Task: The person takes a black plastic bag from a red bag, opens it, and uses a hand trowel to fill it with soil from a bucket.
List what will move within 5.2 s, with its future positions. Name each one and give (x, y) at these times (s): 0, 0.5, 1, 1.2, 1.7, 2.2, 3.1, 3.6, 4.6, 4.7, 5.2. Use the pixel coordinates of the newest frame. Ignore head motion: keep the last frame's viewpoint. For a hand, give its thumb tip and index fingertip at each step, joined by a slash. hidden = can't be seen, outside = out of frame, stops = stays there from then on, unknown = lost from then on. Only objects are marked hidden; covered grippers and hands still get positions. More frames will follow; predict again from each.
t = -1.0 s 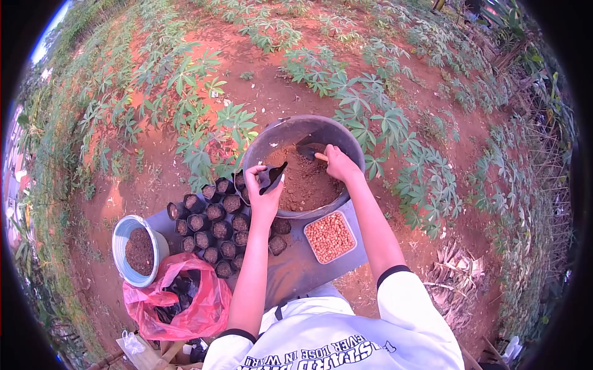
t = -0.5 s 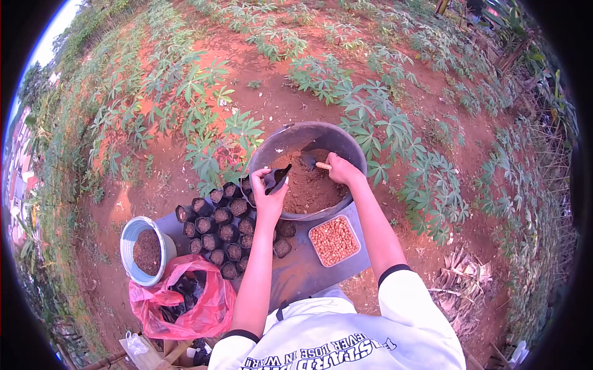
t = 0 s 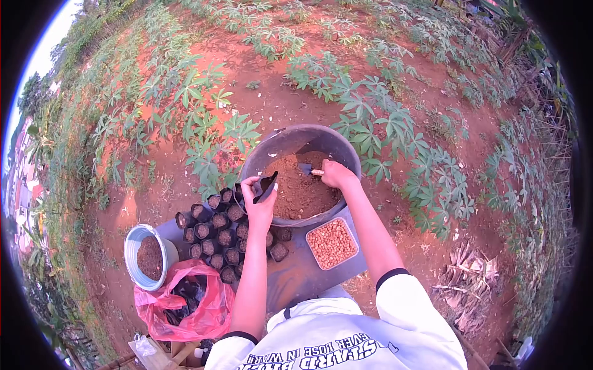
hand trowel with wooden handle: (312, 171) (306, 170) (305, 171) (317, 168) (321, 172) (309, 177) (294, 177) (290, 174) (341, 156) (328, 156) (310, 165)
right hand: (324, 174)/(326, 167) (322, 173)/(321, 168) (328, 172)/(323, 170) (344, 168)/(337, 166) (352, 168)/(343, 165) (336, 171)/(329, 168) (321, 170)/(319, 167) (311, 168)/(313, 164) (365, 163)/(357, 152) (354, 162)/(343, 149) (331, 169)/(322, 160)

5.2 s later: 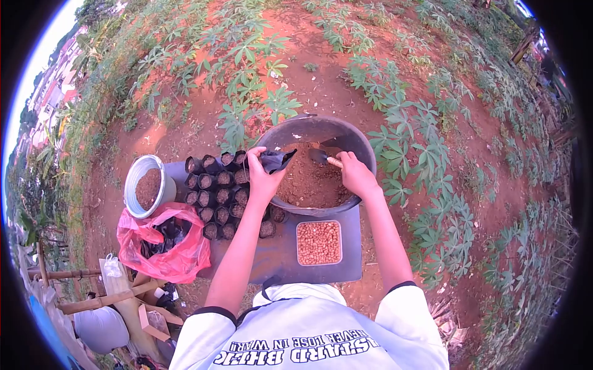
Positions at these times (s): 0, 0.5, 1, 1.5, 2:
right hand: (346, 171)/(341, 159) (349, 170)/(345, 158) (344, 170)/(344, 161) (338, 167)/(343, 165) (335, 166)/(342, 166)

